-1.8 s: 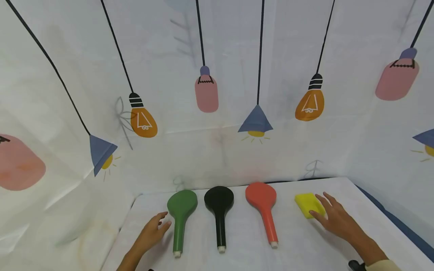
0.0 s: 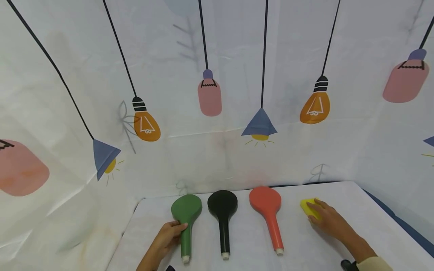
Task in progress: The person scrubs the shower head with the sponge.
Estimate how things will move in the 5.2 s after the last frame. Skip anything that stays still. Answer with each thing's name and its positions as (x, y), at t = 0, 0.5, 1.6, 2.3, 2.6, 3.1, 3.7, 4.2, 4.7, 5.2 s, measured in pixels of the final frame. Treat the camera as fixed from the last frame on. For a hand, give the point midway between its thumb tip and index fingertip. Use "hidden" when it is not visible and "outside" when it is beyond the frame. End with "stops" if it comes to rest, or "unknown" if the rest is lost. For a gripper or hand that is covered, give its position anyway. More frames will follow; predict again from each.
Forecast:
green shower head: (186, 218) (190, 216) (233, 215) (232, 209) (232, 218) (240, 223) (241, 225) (239, 225) (243, 220) (244, 232)
yellow sponge: (311, 208) (311, 207) (260, 201) (233, 218) (240, 208) (263, 197) (261, 198) (246, 207) (231, 224) (242, 211)
left hand: (183, 228) (185, 223) (228, 225) (226, 226) (228, 229) (234, 234) (235, 235) (234, 234) (236, 231) (240, 238)
right hand: (313, 214) (315, 211) (262, 207) (232, 233) (241, 222) (264, 204) (263, 205) (246, 219) (233, 240) (242, 225)

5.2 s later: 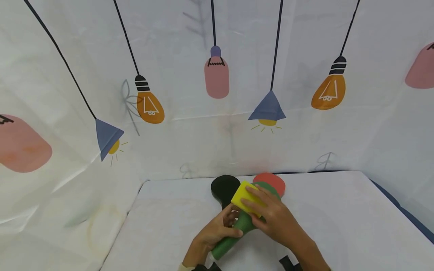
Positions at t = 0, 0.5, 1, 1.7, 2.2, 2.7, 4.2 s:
green shower head: (249, 218) (251, 221) (251, 219) (242, 213) (235, 194) (234, 194) (238, 199)
yellow sponge: (248, 198) (265, 187) (276, 184) (247, 194) (232, 206) (234, 203) (268, 183)
left hand: (245, 224) (244, 229) (243, 229) (239, 220) (227, 209) (227, 212) (235, 215)
right hand: (247, 212) (265, 194) (278, 189) (245, 205) (233, 221) (237, 218) (272, 190)

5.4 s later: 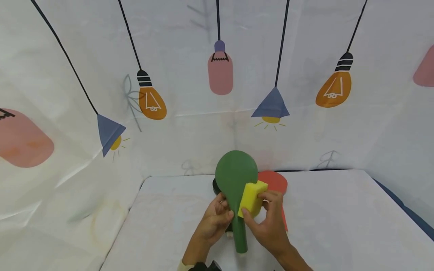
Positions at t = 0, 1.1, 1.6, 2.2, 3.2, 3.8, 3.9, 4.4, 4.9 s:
green shower head: (237, 190) (250, 204) (249, 209) (241, 210) (250, 209) (246, 201) (246, 200) (236, 195) (225, 188)
yellow sponge: (252, 199) (284, 183) (281, 185) (255, 200) (286, 181) (276, 182) (271, 183) (251, 195) (236, 221)
left hand: (236, 203) (241, 217) (243, 219) (243, 217) (247, 222) (241, 210) (241, 209) (235, 206) (224, 194)
right hand: (253, 205) (291, 180) (283, 190) (256, 212) (287, 188) (274, 192) (271, 194) (251, 209) (239, 235)

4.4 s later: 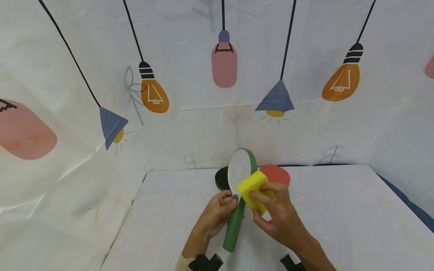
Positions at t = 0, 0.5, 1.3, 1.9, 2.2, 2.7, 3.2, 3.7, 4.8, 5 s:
green shower head: (239, 190) (228, 183) (240, 187) (252, 201) (252, 200) (246, 194) (244, 191) (248, 195) (256, 204) (255, 203)
yellow sponge: (255, 190) (239, 216) (271, 181) (289, 173) (286, 172) (268, 183) (255, 193) (263, 186) (276, 177) (266, 181)
left hand: (238, 201) (228, 189) (239, 193) (250, 205) (249, 206) (244, 200) (241, 198) (245, 202) (253, 210) (252, 209)
right hand: (255, 204) (243, 230) (272, 193) (288, 179) (286, 182) (268, 194) (256, 206) (263, 196) (277, 187) (267, 192)

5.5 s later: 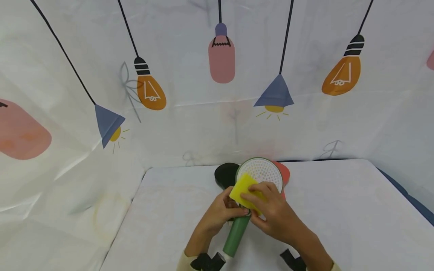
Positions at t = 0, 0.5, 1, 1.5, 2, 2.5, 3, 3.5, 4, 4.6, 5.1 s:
green shower head: (252, 199) (256, 200) (264, 212) (263, 212) (260, 207) (259, 200) (253, 201) (251, 200) (244, 195) (238, 190) (236, 188)
yellow sponge: (247, 193) (252, 189) (282, 172) (281, 172) (256, 186) (251, 200) (271, 184) (284, 172) (267, 178) (248, 190) (240, 213)
left hand: (249, 203) (253, 203) (261, 217) (260, 216) (258, 212) (256, 208) (252, 206) (246, 196) (235, 189) (226, 184) (225, 183)
right hand: (249, 205) (253, 199) (281, 178) (280, 180) (258, 196) (255, 212) (272, 194) (285, 181) (266, 188) (247, 201) (244, 228)

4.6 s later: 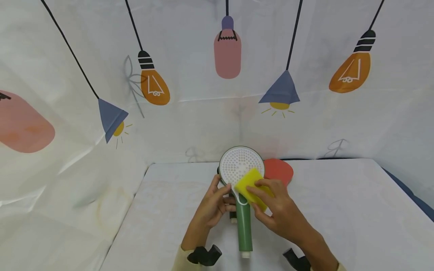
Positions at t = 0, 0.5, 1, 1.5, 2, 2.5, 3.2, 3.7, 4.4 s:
yellow sponge: (253, 188) (244, 211) (244, 222) (247, 202) (243, 210) (238, 235) (243, 212) (261, 181) (252, 189)
right hand: (251, 199) (248, 227) (246, 238) (251, 216) (247, 224) (248, 248) (247, 227) (264, 192) (254, 198)

